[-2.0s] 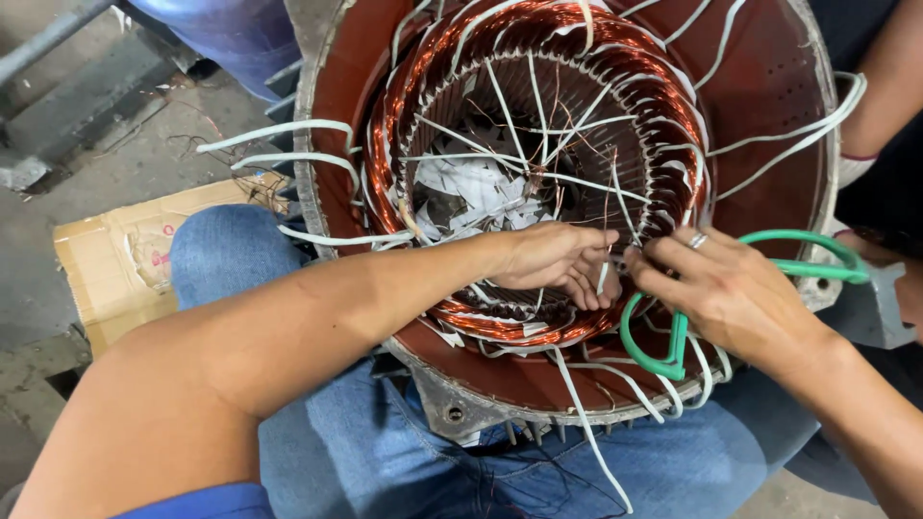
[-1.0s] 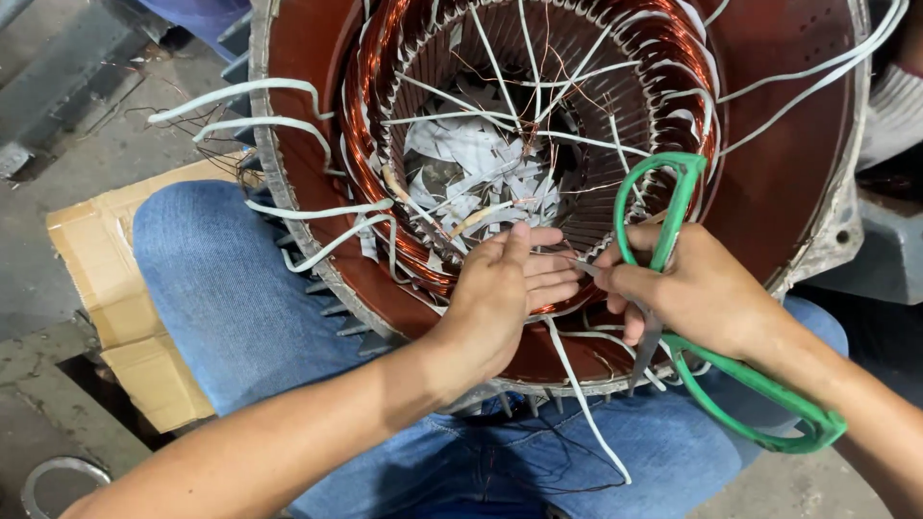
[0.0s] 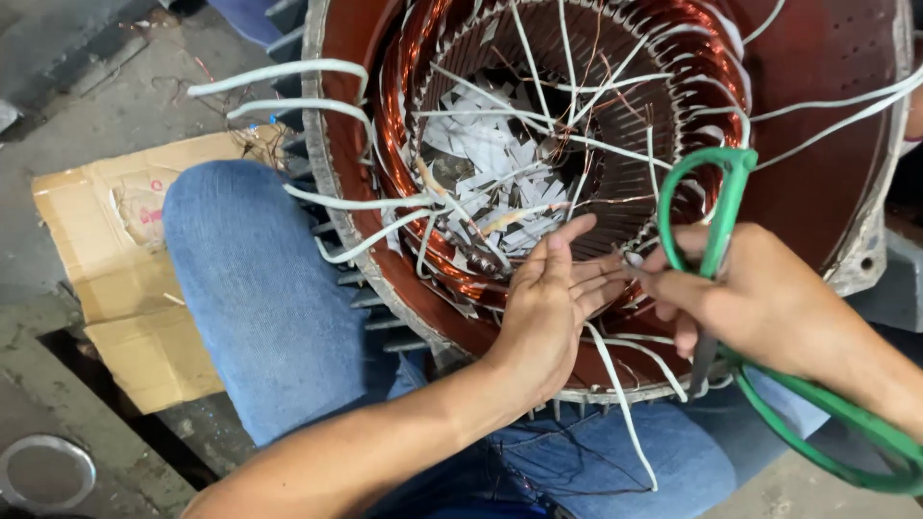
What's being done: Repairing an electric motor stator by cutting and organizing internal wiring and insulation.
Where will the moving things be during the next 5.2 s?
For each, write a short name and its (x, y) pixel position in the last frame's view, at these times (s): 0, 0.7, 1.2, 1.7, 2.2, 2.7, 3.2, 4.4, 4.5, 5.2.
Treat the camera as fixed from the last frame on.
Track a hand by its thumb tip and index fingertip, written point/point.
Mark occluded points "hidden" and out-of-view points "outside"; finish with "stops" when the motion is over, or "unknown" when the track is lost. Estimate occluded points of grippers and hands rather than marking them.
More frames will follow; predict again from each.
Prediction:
green-handled scissors: (725, 317) (718, 306) (745, 265) (708, 253) (823, 240) (723, 304) (709, 314) (699, 235) (686, 218) (693, 233)
white-sleeved copper wire lead: (613, 259) (606, 259) (604, 267) (598, 273) (606, 265) (626, 266) (628, 277) (598, 267) (596, 263) (591, 254)
left hand: (554, 241)/(589, 221) (560, 234)/(596, 221) (555, 202)/(583, 227) (552, 201)/(576, 227) (566, 212)/(582, 232) (621, 243)/(620, 255) (615, 256)/(625, 271) (578, 238)/(589, 252) (576, 234)/(587, 249) (559, 232)/(580, 236)
right hand: (645, 284)/(638, 296) (646, 265)/(634, 266) (673, 260)/(636, 245) (648, 262)/(611, 262) (713, 229)/(703, 194) (659, 263)/(656, 267) (645, 273)/(644, 285) (639, 259)/(598, 260) (642, 251)/(594, 251) (639, 238)/(620, 235)

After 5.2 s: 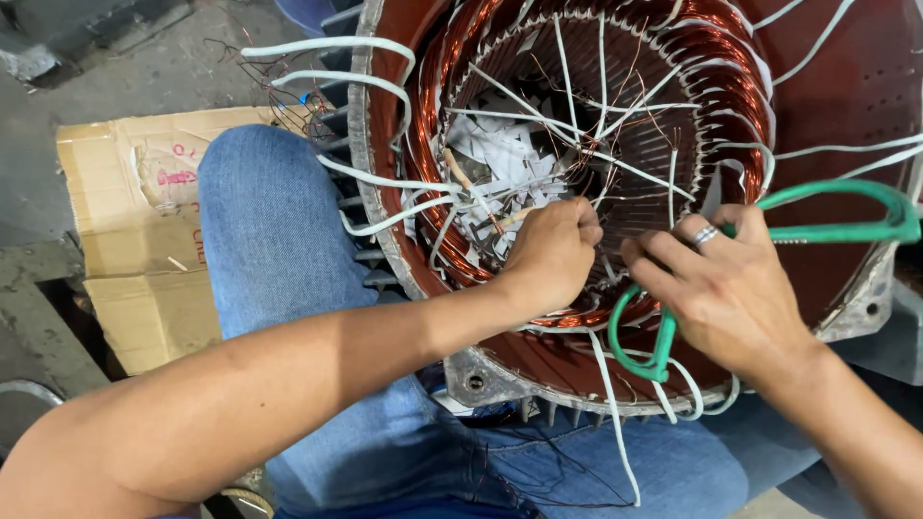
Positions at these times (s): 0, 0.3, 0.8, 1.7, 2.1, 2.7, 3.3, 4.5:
green-handled scissors: (714, 259) (710, 287) (718, 314) (798, 311) (733, 246) (785, 327) (716, 357) (710, 346)
white-sleeved copper wire lead: (609, 270) (615, 267) (625, 281) (624, 277) (620, 272) (620, 275) (620, 285) (638, 281)
left hand: (579, 243)/(600, 250) (584, 253)/(611, 252) (591, 260)/(619, 264) (605, 237)/(614, 262) (608, 214)/(627, 235) (606, 236)/(614, 267) (577, 258)/(612, 270) (565, 277)/(614, 266)
right hand: (660, 258)/(641, 253) (669, 261)/(645, 249) (684, 288)/(655, 276) (704, 306)/(682, 285) (672, 253)/(638, 248) (708, 290)/(691, 263) (654, 305)/(650, 311) (664, 294)/(659, 314)

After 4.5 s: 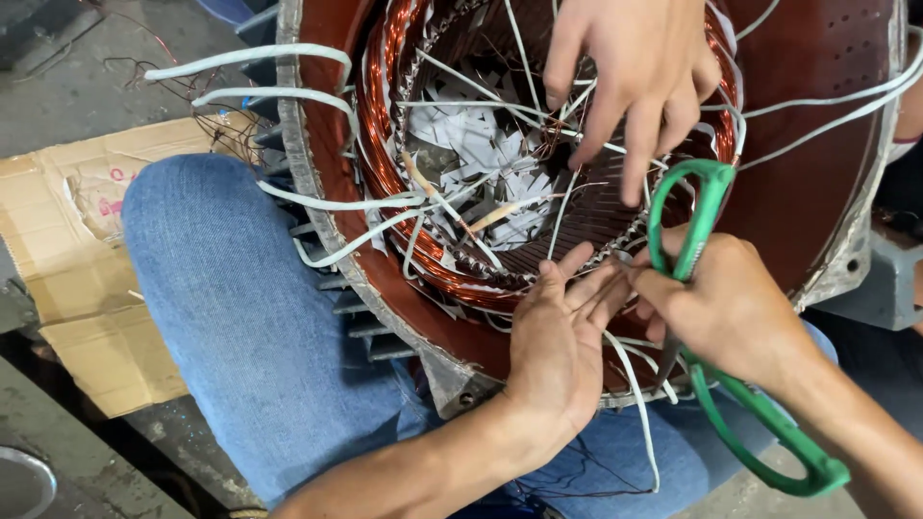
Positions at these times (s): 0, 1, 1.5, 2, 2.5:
green-handled scissors: (692, 324) (684, 221) (646, 199) (680, 189) (661, 191)
white-sleeved copper wire lead: (613, 262) (622, 273) (628, 284) stops
left hand: (538, 269)/(587, 248) (563, 261)/(607, 254) (573, 261)/(611, 251) (576, 259)/(611, 239) (575, 259)/(614, 246)
right hand: (640, 274)/(637, 296) (642, 245)/(661, 265) (620, 220)/(637, 225) (642, 210)/(648, 202) (633, 211)/(659, 215)

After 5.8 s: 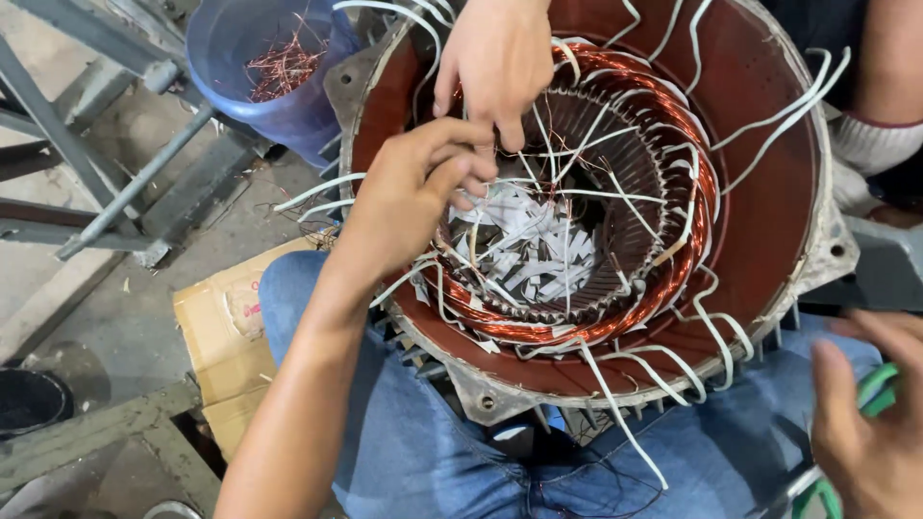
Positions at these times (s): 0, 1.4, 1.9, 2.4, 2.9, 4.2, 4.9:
white-sleeved copper wire lead: (623, 280) hidden (577, 266) (577, 266) (566, 279) (573, 294) (568, 288)
tan-sleeved copper wire lead: (473, 242) hidden hidden hidden hidden hidden (517, 290)
left hand: (468, 164)/(495, 142) (530, 272)/(566, 252) (556, 286)/(566, 262) (550, 271)/(564, 270) (557, 282)/(561, 298) (564, 301)/(559, 307) (561, 287)/(558, 285)
right hand: (826, 341)/(853, 317) (602, 291)/(580, 296) (588, 278)/(589, 261) (591, 271)/(581, 254) (600, 294)/(564, 283) (574, 312)/(568, 307) (569, 304)/(572, 300)

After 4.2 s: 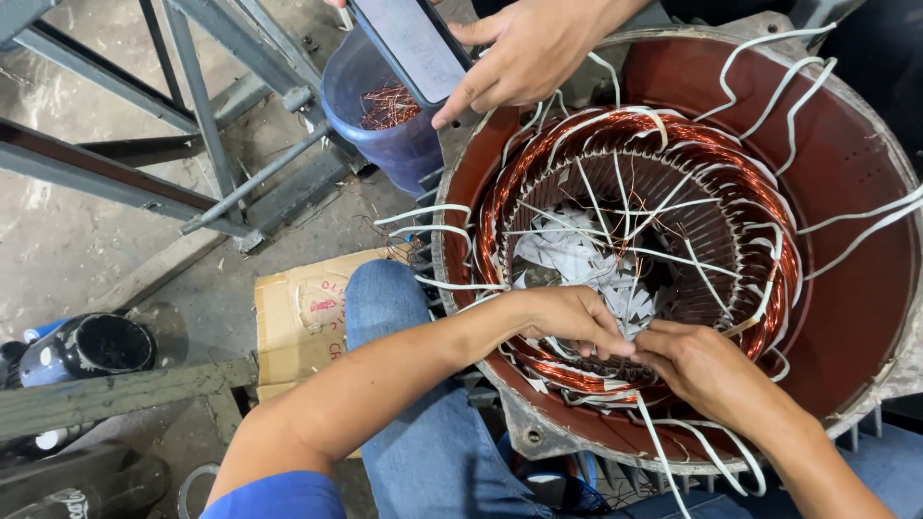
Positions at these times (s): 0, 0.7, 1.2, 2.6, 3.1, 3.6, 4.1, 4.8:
white-sleeved copper wire lead: (637, 350) (634, 342) (633, 343) (633, 349) (640, 334) (648, 324) (630, 336) (633, 351)
tan-sleeved copper wire lead: hidden (580, 336) (583, 334) (584, 338) (587, 329) (589, 319) (611, 334) (615, 345)
left hand: (628, 354)/(620, 359) (627, 341)/(623, 338) (426, 165)/(397, 96) (492, 152)/(443, 56) (583, 297)/(612, 269) (607, 282)/(622, 248) (602, 333)/(613, 339) (609, 348)/(618, 351)
right hand: (635, 368)/(629, 362) (632, 359)/(635, 356) (631, 358)/(634, 352) (631, 362)/(631, 356) (639, 349)/(648, 346) (653, 340)/(646, 321) (642, 345)/(628, 339) (635, 371)/(622, 345)

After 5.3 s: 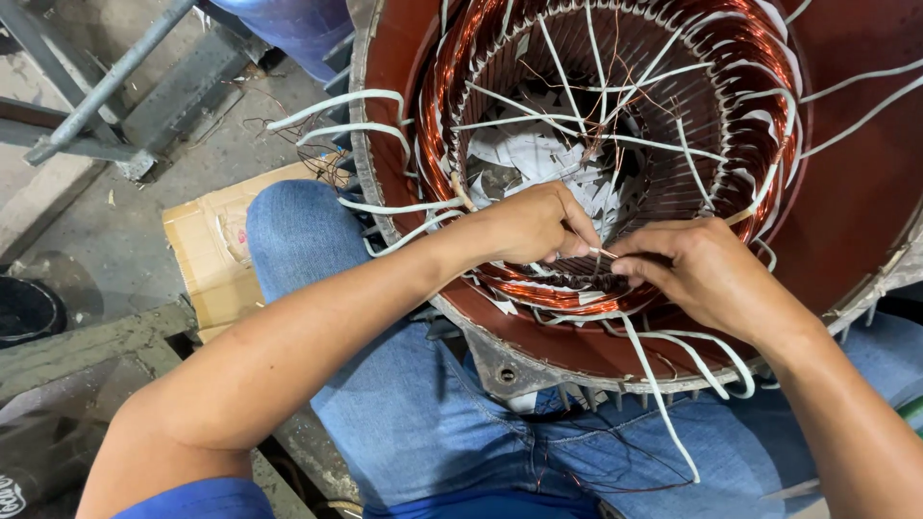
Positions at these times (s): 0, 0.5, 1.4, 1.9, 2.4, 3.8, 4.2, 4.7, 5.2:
white-sleeved copper wire lead: (610, 255) (610, 266) (611, 267) (621, 247) (619, 242) (617, 250) (618, 253) (642, 246) (638, 244)
tan-sleeved copper wire lead: (594, 251) (567, 255) (585, 258) hidden hidden (602, 251) (603, 253) hidden hidden
left hand: (586, 253)/(601, 252) (538, 224)/(564, 192) (613, 272)/(599, 278) (575, 242)/(592, 266) (586, 246)/(602, 251) (610, 243)/(606, 259) (611, 241)/(610, 263) (606, 228)/(611, 248) (604, 227)/(609, 245)
right hand: (613, 274)/(609, 260) (610, 284)/(613, 277) (613, 287)/(609, 277) (628, 262)/(621, 237) (628, 261)/(621, 248) (624, 268)/(620, 255) (623, 272)/(621, 260) (684, 266)/(667, 250) (640, 278)/(632, 200)

